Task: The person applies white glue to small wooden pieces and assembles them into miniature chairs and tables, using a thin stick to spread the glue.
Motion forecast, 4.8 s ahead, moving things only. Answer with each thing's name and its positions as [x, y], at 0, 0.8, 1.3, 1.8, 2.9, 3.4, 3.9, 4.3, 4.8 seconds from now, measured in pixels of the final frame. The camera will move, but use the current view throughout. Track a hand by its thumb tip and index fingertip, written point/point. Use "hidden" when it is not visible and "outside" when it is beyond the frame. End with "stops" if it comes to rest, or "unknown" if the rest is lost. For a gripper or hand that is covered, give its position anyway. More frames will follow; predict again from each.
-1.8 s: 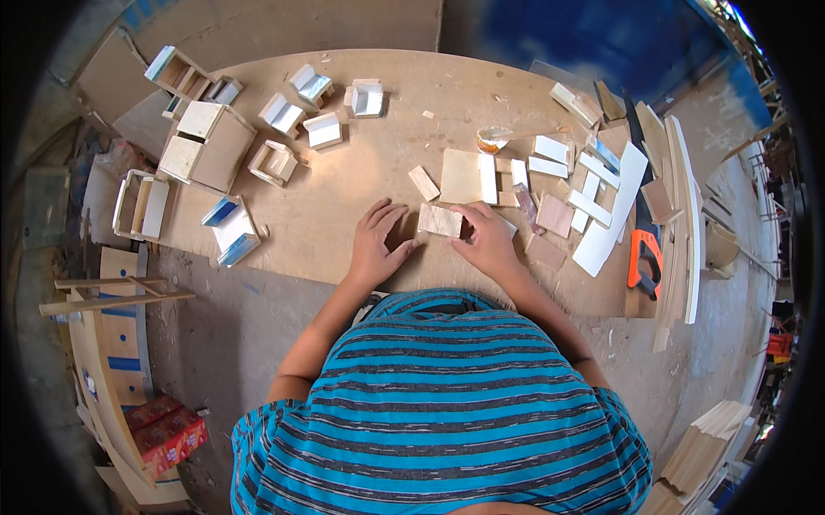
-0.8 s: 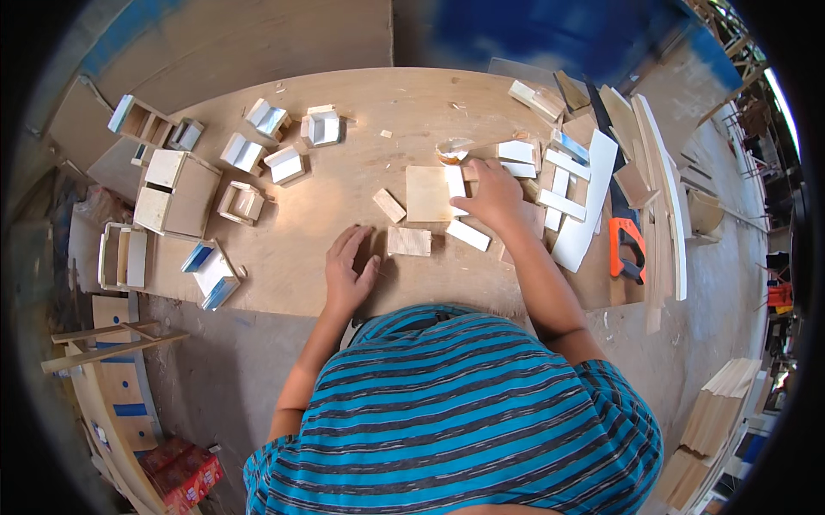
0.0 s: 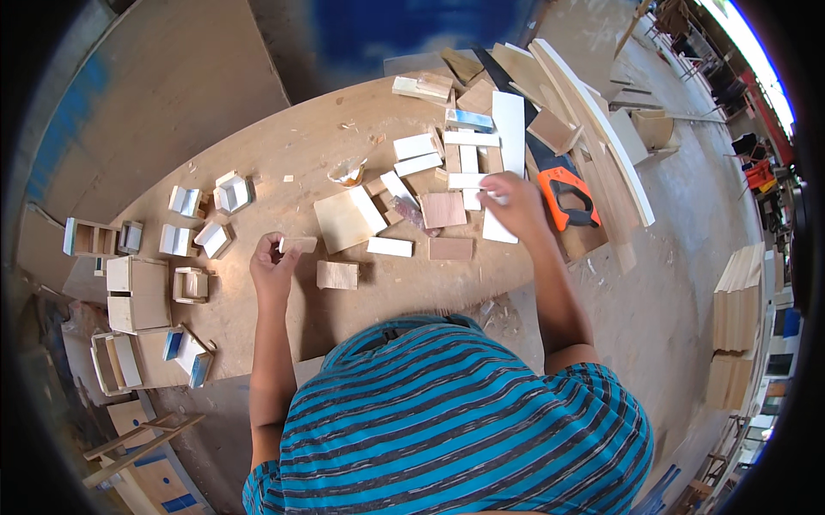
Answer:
small white-faced wooden slat: [298, 245] [306, 270] [329, 272] hidden [344, 288] [340, 302] stops
brown sandpaper strip: [411, 214] [384, 212] [381, 222] [355, 320] [362, 277] [340, 310] [331, 320] [344, 247] [341, 252]
left hand: [300, 246]/[289, 236] [281, 261]/[307, 228] [322, 264]/[340, 252] [389, 316]/[382, 309] [357, 309]/[328, 251] [356, 299]/[356, 282] [337, 296]/[344, 281] [345, 296]/[345, 280] [345, 293]/[350, 282]
right hand: [479, 196]/[485, 184] [390, 224]/[383, 204] [388, 231]/[378, 208] [375, 306]/[354, 295] [360, 296]/[365, 291] [359, 314]/[335, 293] [357, 317]/[327, 313] [365, 253]/[336, 237] [355, 277]/[331, 260]

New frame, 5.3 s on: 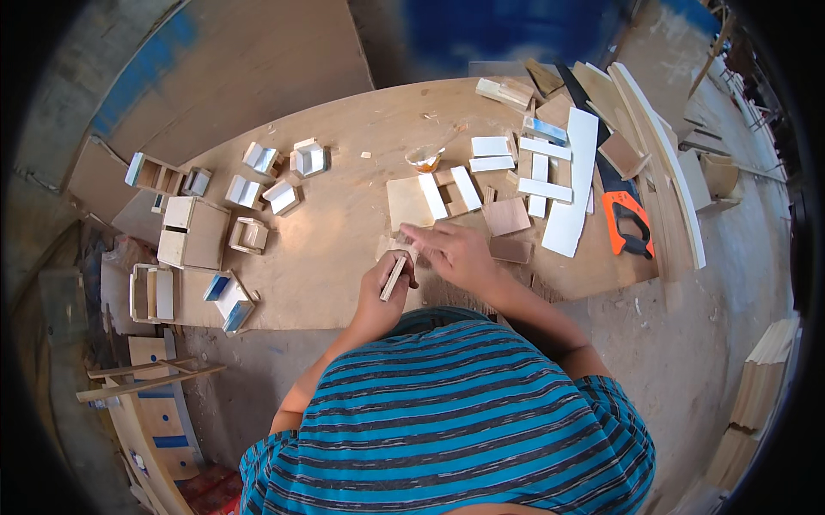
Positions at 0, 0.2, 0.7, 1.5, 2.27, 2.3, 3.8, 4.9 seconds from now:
small white-faced wooden slat: [393, 278] [395, 277] [397, 277] [395, 266] hidden hidden [422, 281] [476, 246]
brown sandpaper strip: [405, 237] [404, 253] [405, 253] [388, 290] [403, 283] [403, 286] [447, 251] [533, 206]
left hand: [405, 278]/[412, 266] [405, 277]/[412, 267] [409, 279]/[415, 266] [402, 276]/[408, 260] [418, 288]/[417, 270] [421, 287]/[419, 269] [436, 283]/[430, 287] [482, 260]/[465, 239]
right hand: [419, 250]/[403, 226] [413, 259]/[399, 236] [414, 269]/[395, 248] [411, 285]/[388, 269] [400, 286]/[391, 257] [397, 295]/[390, 266] [450, 261]/[433, 239] [514, 114]/[523, 77]

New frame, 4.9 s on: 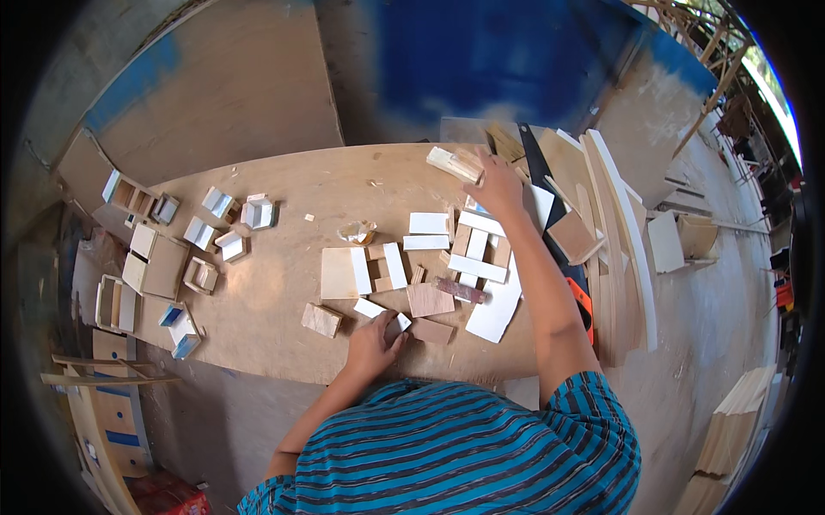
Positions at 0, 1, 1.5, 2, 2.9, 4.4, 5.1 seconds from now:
long white-faced wooden block: [451, 164] [418, 263] [290, 331] [258, 283] [250, 294] stops
short wooden block: hidden hidden [325, 324] [296, 287] hidden [287, 297] [287, 297]
left hand: [407, 334]/[394, 311] [406, 360]/[394, 321] [312, 339]/[317, 321] [260, 334]/[258, 304] [269, 340]/[248, 299] [271, 340]/[240, 302] [281, 340]/[251, 300]
right hand: [464, 186]/[479, 147] [455, 321]/[426, 254] [314, 360]/[330, 307] [277, 301]/[298, 285] [280, 348]/[271, 316] [297, 343]/[274, 300] [309, 333]/[295, 301]

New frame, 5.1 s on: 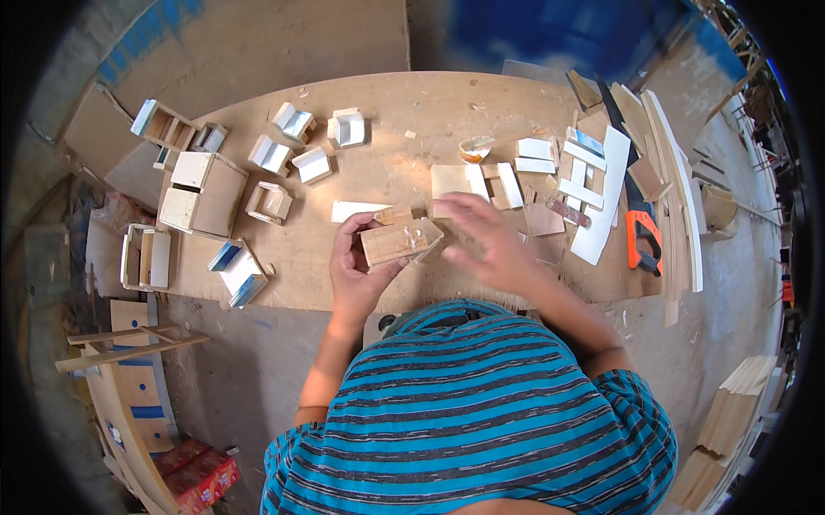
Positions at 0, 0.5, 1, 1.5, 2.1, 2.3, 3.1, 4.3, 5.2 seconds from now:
flat rectangular wooden piece: [398, 241] [408, 248] [409, 256] [398, 241] hidden hidden [423, 164] [315, 280] [315, 280]
thin wooden glue stick: hidden hidden hidden hidden [504, 147] [500, 142] [546, 143] [511, 187] [509, 191]
left hand: [406, 259]/[369, 214] [421, 269]/[385, 223] [425, 274]/[397, 233] [404, 263]/[382, 219] [458, 169]/[453, 139] [461, 170]/[462, 151] [425, 139]/[426, 129] [349, 228]/[357, 195] [334, 214]/[366, 208]
right hand: [449, 247]/[438, 209] [439, 270]/[437, 250] [437, 258]/[434, 241] [465, 257]/[462, 242] [492, 146]/[494, 142] [495, 142]/[494, 142] [577, 136]/[558, 139] [544, 171]/[529, 175] [551, 174]/[530, 178]

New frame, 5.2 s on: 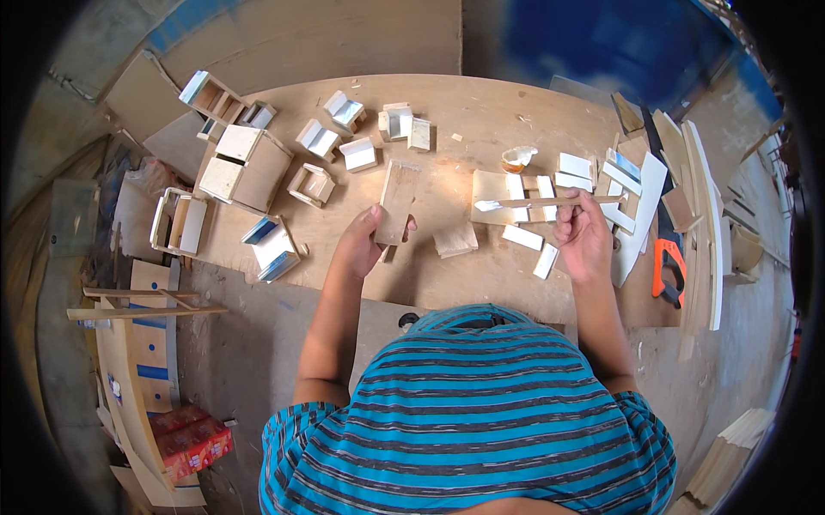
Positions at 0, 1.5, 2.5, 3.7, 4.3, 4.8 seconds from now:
long white-faced wooden block: [397, 202] [397, 219] [413, 231] [434, 225] [435, 221] [440, 225]
thin wooden glue stick: [547, 202] [542, 202] [529, 206] [498, 247] [502, 253] [507, 262]
left hand: [375, 203]/[407, 201] [388, 230]/[403, 208] [434, 252]/[417, 217] [447, 250]/[417, 236] [445, 248]/[417, 231] [449, 254]/[421, 237]
right hand: [588, 191]/[568, 193] [587, 199]/[559, 193] [570, 201]/[546, 198] [511, 262]/[498, 248] [523, 277]/[497, 270] [522, 291]/[505, 286]

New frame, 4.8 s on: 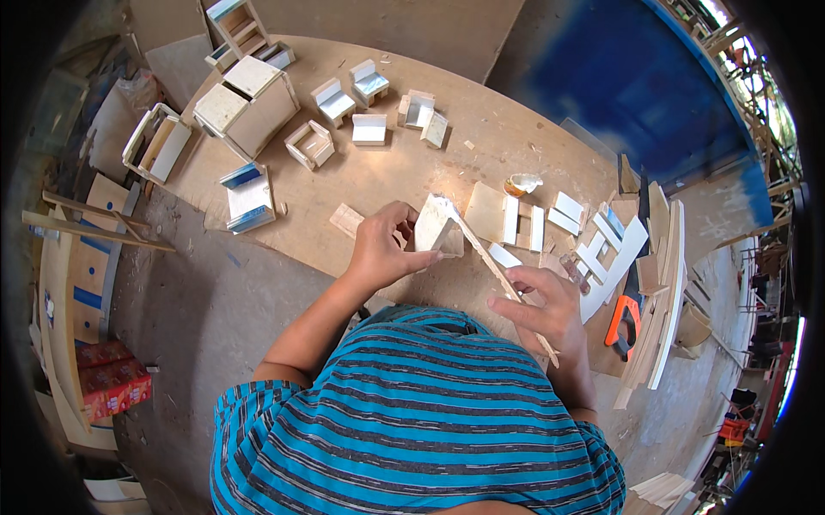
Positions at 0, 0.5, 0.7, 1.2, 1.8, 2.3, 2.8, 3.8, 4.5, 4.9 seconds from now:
long white-faced wooden block: [432, 224] [440, 234] [443, 239] [448, 249] [446, 251] [448, 250] [446, 239] [421, 227] [384, 224] [389, 221]
thin wooden glue stick: [500, 279] [540, 262] [536, 255] [531, 256] [551, 264] [557, 283] [520, 297] [583, 221] [556, 175] hidden
left hand: [438, 256]/[413, 230] [436, 256]/[430, 222] [441, 268]/[441, 229] [445, 271]/[447, 230] [430, 258]/[441, 225] [425, 259]/[434, 227] [428, 259]/[424, 223] [425, 257]/[418, 216] [382, 244]/[390, 211] [377, 236]/[397, 209]
right hand: [506, 310]/[495, 302] [585, 281]/[558, 266] [585, 258]/[560, 250] [577, 250]/[548, 247] [594, 262]/[570, 256] [572, 286]/[563, 278] [514, 314]/[514, 298] [583, 216]/[576, 211] [545, 171]/[548, 166] [528, 233]/[537, 220]

